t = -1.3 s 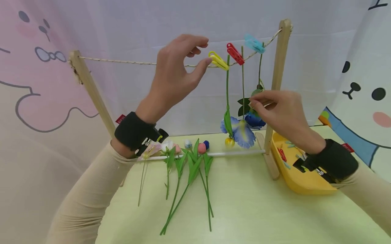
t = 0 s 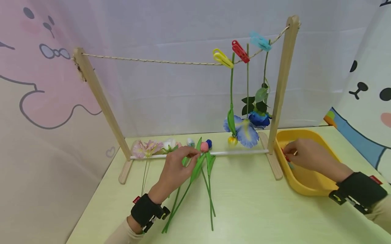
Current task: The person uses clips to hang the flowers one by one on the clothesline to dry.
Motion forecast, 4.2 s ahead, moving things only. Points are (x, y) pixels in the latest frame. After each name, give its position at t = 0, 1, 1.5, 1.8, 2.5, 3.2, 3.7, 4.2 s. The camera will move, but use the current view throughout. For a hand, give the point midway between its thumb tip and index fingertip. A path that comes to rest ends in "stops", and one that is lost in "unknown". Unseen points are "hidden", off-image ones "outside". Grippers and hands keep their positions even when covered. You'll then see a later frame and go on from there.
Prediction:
turquoise clothespin: (291, 165) hidden hidden hidden (263, 163) (227, 170) (221, 172) (221, 172)
left hand: (199, 157) (200, 168) (202, 172) (202, 173) (211, 175) (220, 179) (219, 176) (215, 173)
right hand: (283, 156) (285, 165) (287, 166) (289, 163) (261, 159) (230, 167) (227, 169) (227, 172)

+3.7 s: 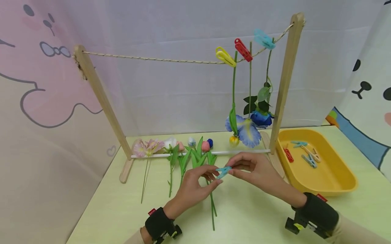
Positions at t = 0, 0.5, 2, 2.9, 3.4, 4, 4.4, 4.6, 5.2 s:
turquoise clothespin: (223, 172) (223, 172) (201, 165) (198, 154) (196, 153) (191, 128) (194, 104) (194, 91) (200, 56)
dark blue tulip: (211, 180) (211, 180) (216, 180) (216, 170) (217, 147) (216, 129) (218, 122) (219, 117) (217, 107)
left hand: (220, 176) (217, 173) (196, 166) (192, 155) (190, 153) (184, 129) (187, 102) (186, 89) (192, 53)
right hand: (229, 169) (229, 172) (216, 188) (216, 172) (216, 148) (215, 126) (215, 114) (215, 109) (214, 99)

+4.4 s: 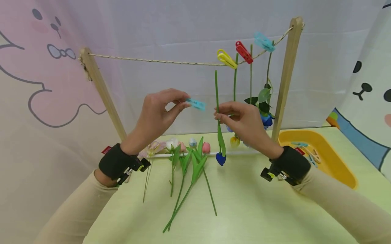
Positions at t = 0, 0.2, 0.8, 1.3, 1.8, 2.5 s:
turquoise clothespin: (196, 104) (196, 92) (201, 59) (207, 62) (210, 61) (212, 61)
dark blue tulip: (219, 122) (219, 117) (218, 107) (220, 107) stops
left hand: (189, 103) (188, 90) (194, 55) (200, 57) (203, 56) (206, 56)
right hand: (216, 115) (216, 110) (215, 100) (216, 97) stops

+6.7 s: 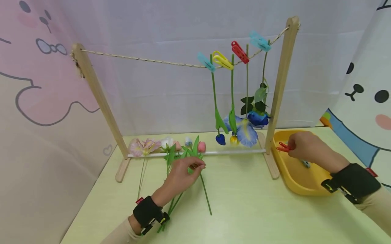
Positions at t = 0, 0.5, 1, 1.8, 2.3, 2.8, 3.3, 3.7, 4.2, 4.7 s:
red clothespin: (283, 147) (261, 158) (225, 174) (194, 157) (176, 152) (175, 157) (174, 147) (176, 130) (181, 82) (186, 56)
pink tulip: (193, 157) (193, 157) (193, 157) (193, 157) (187, 183) (195, 186) (192, 155) (196, 123) (202, 108) (203, 106)
left hand: (204, 167) (212, 173) (218, 175) (190, 159) (171, 155) (171, 158) (169, 149) (171, 130) (174, 80) (180, 51)
right hand: (288, 153) (264, 163) (228, 176) (209, 175) (191, 181) (193, 185) (189, 157) (197, 129) (202, 116) (201, 111)

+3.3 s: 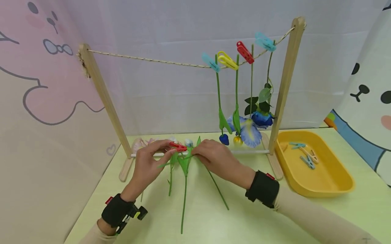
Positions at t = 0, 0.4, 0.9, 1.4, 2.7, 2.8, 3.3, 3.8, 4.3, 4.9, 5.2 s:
red clothespin: (178, 147) (181, 129) (186, 82) (191, 57) (197, 60) stops
pink tulip: (195, 155) (200, 122) (206, 108) (207, 106) stops
left hand: (173, 149) (176, 130) (179, 80) (185, 51) (194, 54) (195, 55) (195, 58) (193, 55) (175, 72) (183, 131) (187, 143)
right hand: (193, 157) (201, 129) (206, 116) (205, 111) (206, 110) (207, 111) (207, 112) (217, 110) (260, 124) (297, 145) (305, 156)

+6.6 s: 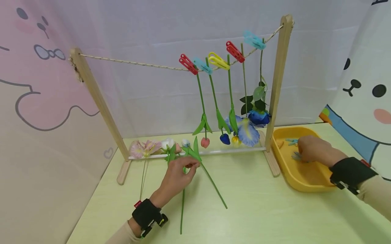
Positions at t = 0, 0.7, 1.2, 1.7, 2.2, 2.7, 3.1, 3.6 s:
light blue clothespin: (295, 156) (283, 154) (254, 175) (239, 179) (221, 179) (196, 176) (183, 174) (177, 173)
pale blue tulip: (207, 173) (207, 173) (207, 173) (207, 173) (207, 173) (207, 173) (196, 175) (192, 176)
left hand: (198, 166) (221, 173) (240, 178) (234, 180) (218, 179) (194, 176) (181, 174) (175, 173)

